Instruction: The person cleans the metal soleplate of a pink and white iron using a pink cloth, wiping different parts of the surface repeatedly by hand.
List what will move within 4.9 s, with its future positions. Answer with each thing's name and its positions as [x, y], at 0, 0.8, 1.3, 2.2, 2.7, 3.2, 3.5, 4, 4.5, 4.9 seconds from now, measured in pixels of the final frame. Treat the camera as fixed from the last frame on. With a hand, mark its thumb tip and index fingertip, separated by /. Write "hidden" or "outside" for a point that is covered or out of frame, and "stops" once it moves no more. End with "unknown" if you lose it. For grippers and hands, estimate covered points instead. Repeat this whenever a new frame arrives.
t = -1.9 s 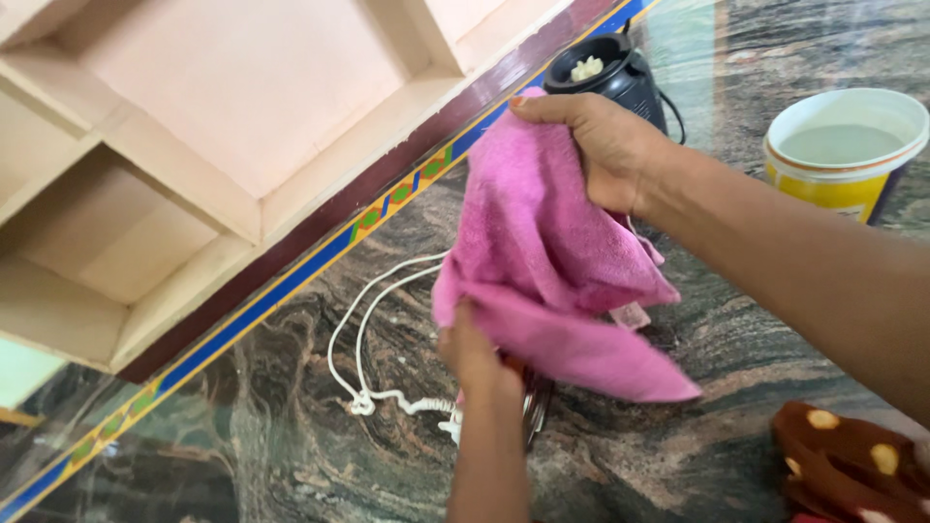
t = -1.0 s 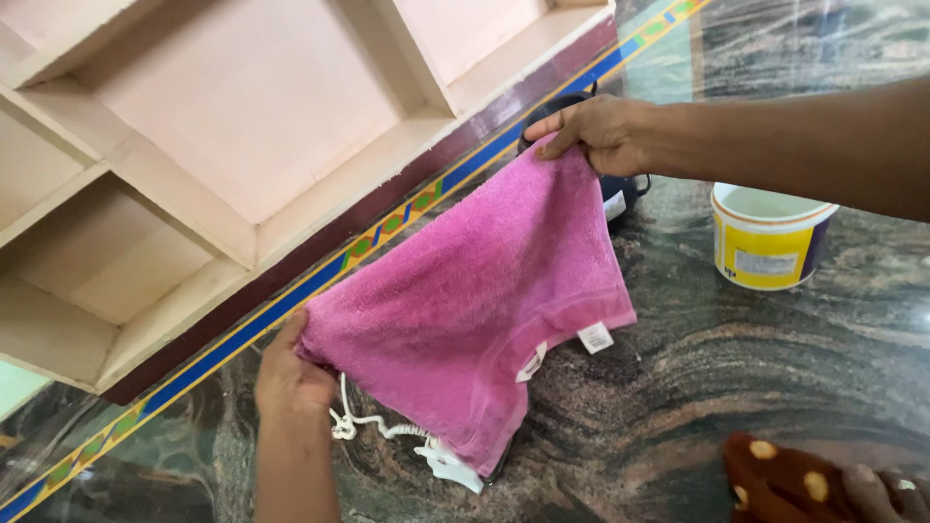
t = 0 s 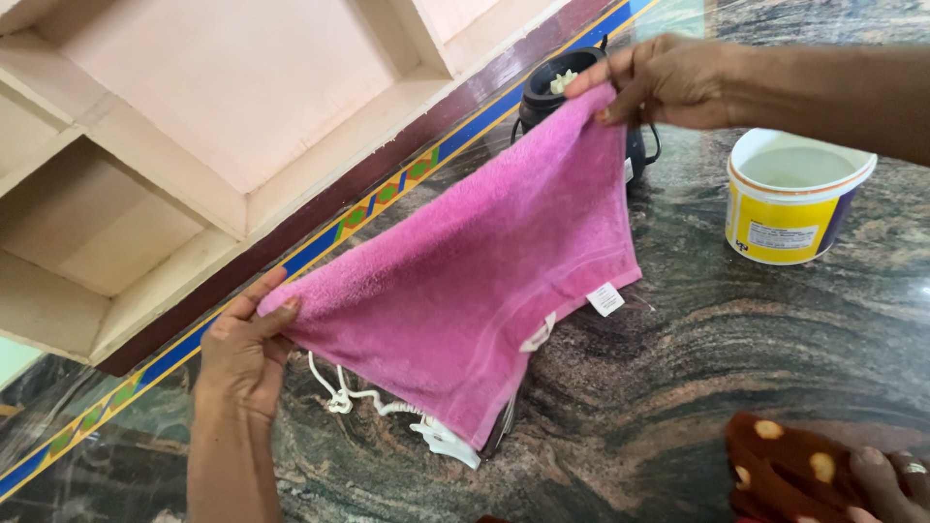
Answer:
pink cloth: [472, 269] [481, 226] [597, 232] [516, 216] [548, 281] [541, 238] [529, 211] [517, 214] [544, 225] [558, 242]
left hand: [291, 301]/[281, 273] [269, 290]/[267, 274] [498, 356]/[497, 360] [321, 289]/[331, 288] [420, 313]/[418, 316] [399, 294]/[382, 270] [357, 274]/[348, 256] [388, 291]/[374, 263] [405, 243]/[402, 249] [514, 191]/[493, 211]
right hand: [600, 116]/[573, 100] [621, 65]/[620, 52] [650, 41]/[654, 31] [621, 134]/[627, 136] [611, 188]/[613, 206] [636, 87]/[623, 99] [629, 75]/[626, 80] [633, 122]/[614, 105] [622, 135]/[636, 128] [548, 179]/[563, 183]

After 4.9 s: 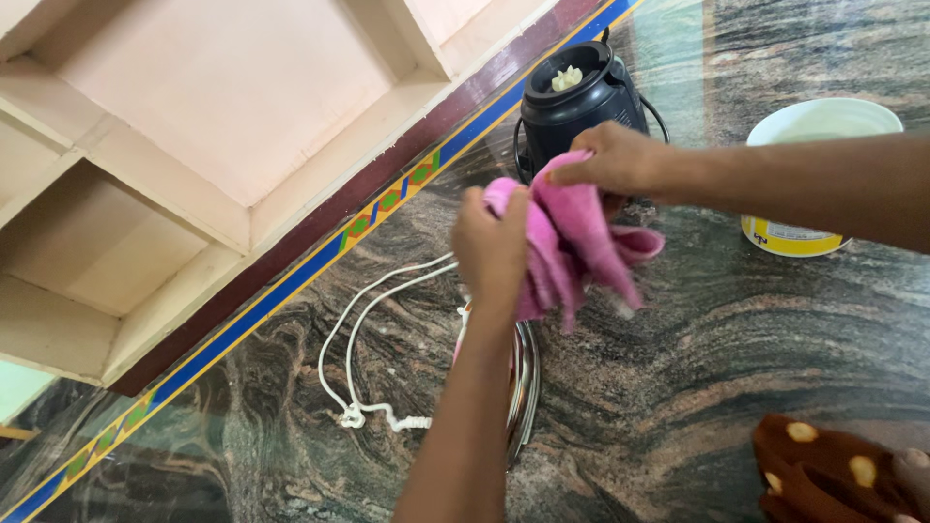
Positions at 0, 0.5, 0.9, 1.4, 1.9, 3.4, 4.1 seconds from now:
pink cloth: [567, 240] [581, 228] [577, 244] [582, 258] [561, 263] [560, 250] [533, 255]
pink and white iron: [519, 385] [519, 385] [519, 385] [519, 385] [519, 385] [479, 381] [482, 380]
left hand: [520, 190]/[499, 211] [584, 234]/[574, 223] [508, 234]/[499, 225] [511, 207]/[510, 205] [496, 221]/[495, 228] [483, 320]/[466, 336] [483, 320]/[466, 329]
right hand: [554, 176]/[570, 179] [571, 200]/[555, 188] [592, 194]/[552, 183] [536, 233]/[524, 226] [521, 232]/[505, 220] [493, 282]/[470, 268] [482, 293]/[461, 288]

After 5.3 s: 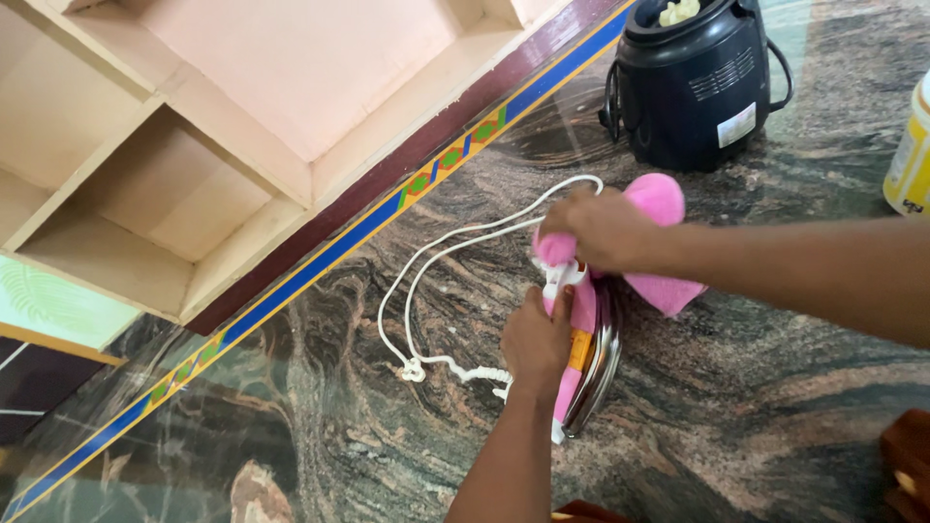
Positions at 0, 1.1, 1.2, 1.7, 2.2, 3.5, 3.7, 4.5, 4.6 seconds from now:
pink cloth: [651, 218] [644, 211] [595, 224] [640, 216] [649, 267] [671, 292] [682, 286] [646, 279] [636, 234]
left hand: [568, 289]/[546, 307] [576, 294]/[554, 296] [575, 296]/[555, 289] [578, 303]/[554, 292] [580, 302]/[561, 300] [583, 294]/[562, 299] stops
right hand: [575, 254]/[549, 241] [592, 254]/[562, 238] [578, 286]/[551, 274] [578, 269]/[557, 257] [575, 261]/[551, 246] [612, 280]/[574, 272] [620, 254]/[578, 249] [587, 245]/[555, 236] [571, 262]/[540, 262]

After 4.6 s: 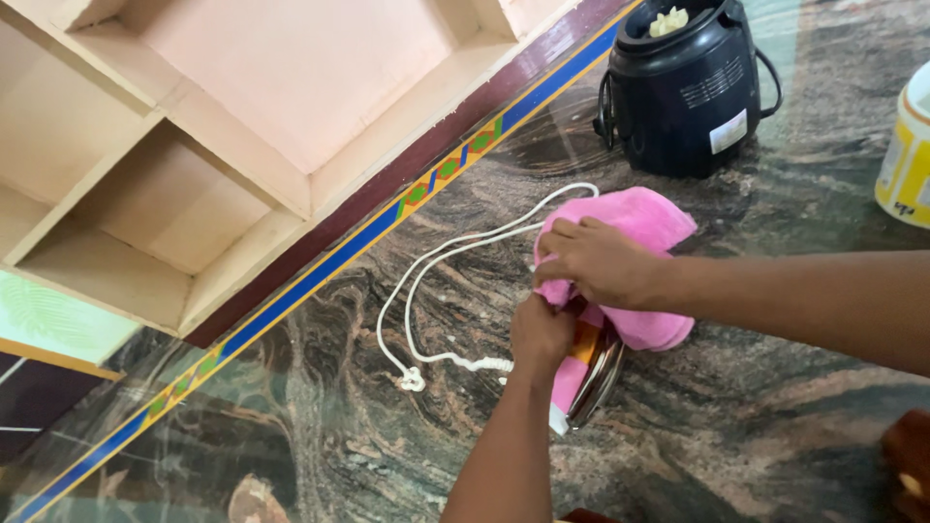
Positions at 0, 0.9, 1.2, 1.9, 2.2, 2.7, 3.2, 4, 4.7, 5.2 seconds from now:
pink cloth: [632, 240] [642, 289] [674, 273] [664, 281] [662, 285] [652, 284] [656, 301] [686, 292] [669, 305] [672, 315]
left hand: [583, 297]/[560, 301] [584, 299]/[557, 296] [581, 300]/[560, 301] [584, 294]/[564, 290] [584, 293]/[560, 290] [587, 293]/[563, 293] [563, 267]/[570, 294] [559, 265]/[559, 279] [557, 265]/[559, 268] [555, 261]/[559, 269]
right hand: [569, 269]/[538, 268] [585, 256]/[562, 236] [610, 287]/[579, 270] [598, 242]/[569, 242] [604, 250]/[566, 244] [586, 254]/[556, 243] [625, 267]/[598, 237] [621, 290]/[599, 272] [602, 348]/[557, 321] [625, 359]/[582, 347]

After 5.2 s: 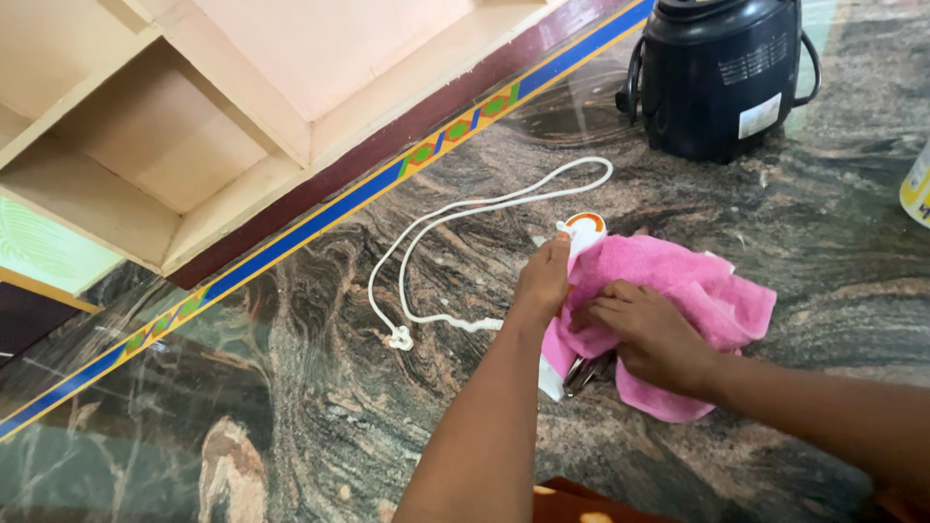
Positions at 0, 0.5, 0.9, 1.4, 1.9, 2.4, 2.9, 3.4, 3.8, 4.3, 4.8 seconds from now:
pink cloth: [676, 298] [698, 267] [700, 287] [671, 300] [670, 302] [673, 294] [665, 303] [682, 291] [664, 302] [746, 303] [663, 260]
pink and white iron: [567, 323] [580, 307] [576, 311] [565, 321] [565, 321] [571, 320] [571, 320] [577, 314] [567, 317] [584, 299] [592, 296]
left hand: [561, 236]/[563, 246] [561, 236]/[561, 245] [561, 235]/[562, 243] [560, 236]/[562, 246] [559, 236]/[562, 243] [562, 236]/[564, 241] [564, 233]/[568, 241] [565, 231]/[569, 240] [563, 232]/[567, 240] [569, 227]/[571, 234] [611, 221]/[591, 231]
right hand: [623, 338]/[582, 323] [644, 249]/[614, 229] [639, 301]/[604, 287] [599, 327]/[564, 296] [603, 323]/[566, 310] [604, 313]/[573, 301] [597, 317]/[568, 304] [613, 314]/[572, 298] [596, 320]/[562, 309] [676, 262]/[637, 260] [615, 206]/[577, 193]

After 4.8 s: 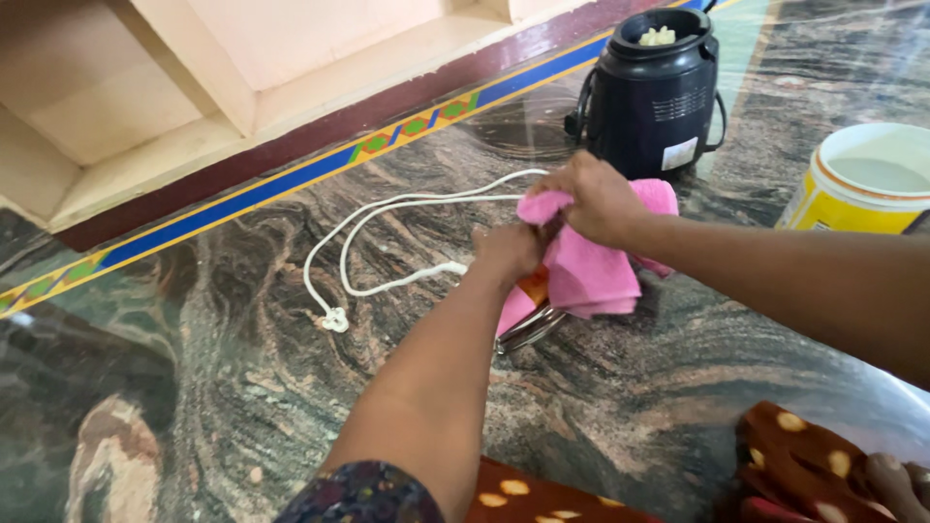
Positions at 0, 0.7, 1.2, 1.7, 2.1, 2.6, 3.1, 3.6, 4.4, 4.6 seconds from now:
pink cloth: [596, 259] [610, 266] [602, 323] [655, 303] [670, 312] [684, 317] [671, 323] [657, 322] [652, 320] [667, 316]
pink and white iron: [530, 291] [536, 277] [527, 287] [531, 279] [553, 294] [547, 303] [546, 304] [548, 293] [554, 287] [555, 285]
left hand: [556, 223]/[535, 234] [510, 291]/[489, 278] [507, 293]/[486, 286] [489, 302]/[488, 288] [514, 324]/[515, 298] [514, 331]/[507, 307] [510, 330]/[506, 315] [515, 307]/[514, 292] [525, 303]/[520, 286] [524, 305]/[518, 288]
right hand: [563, 208]/[533, 192] [596, 227]/[563, 218] [553, 295]/[534, 276] [624, 253]/[599, 232] [618, 263]/[602, 236] [601, 295]/[591, 266] [595, 291]/[576, 277] [582, 296]/[573, 269] [585, 297]/[566, 283] [604, 280]/[589, 263]

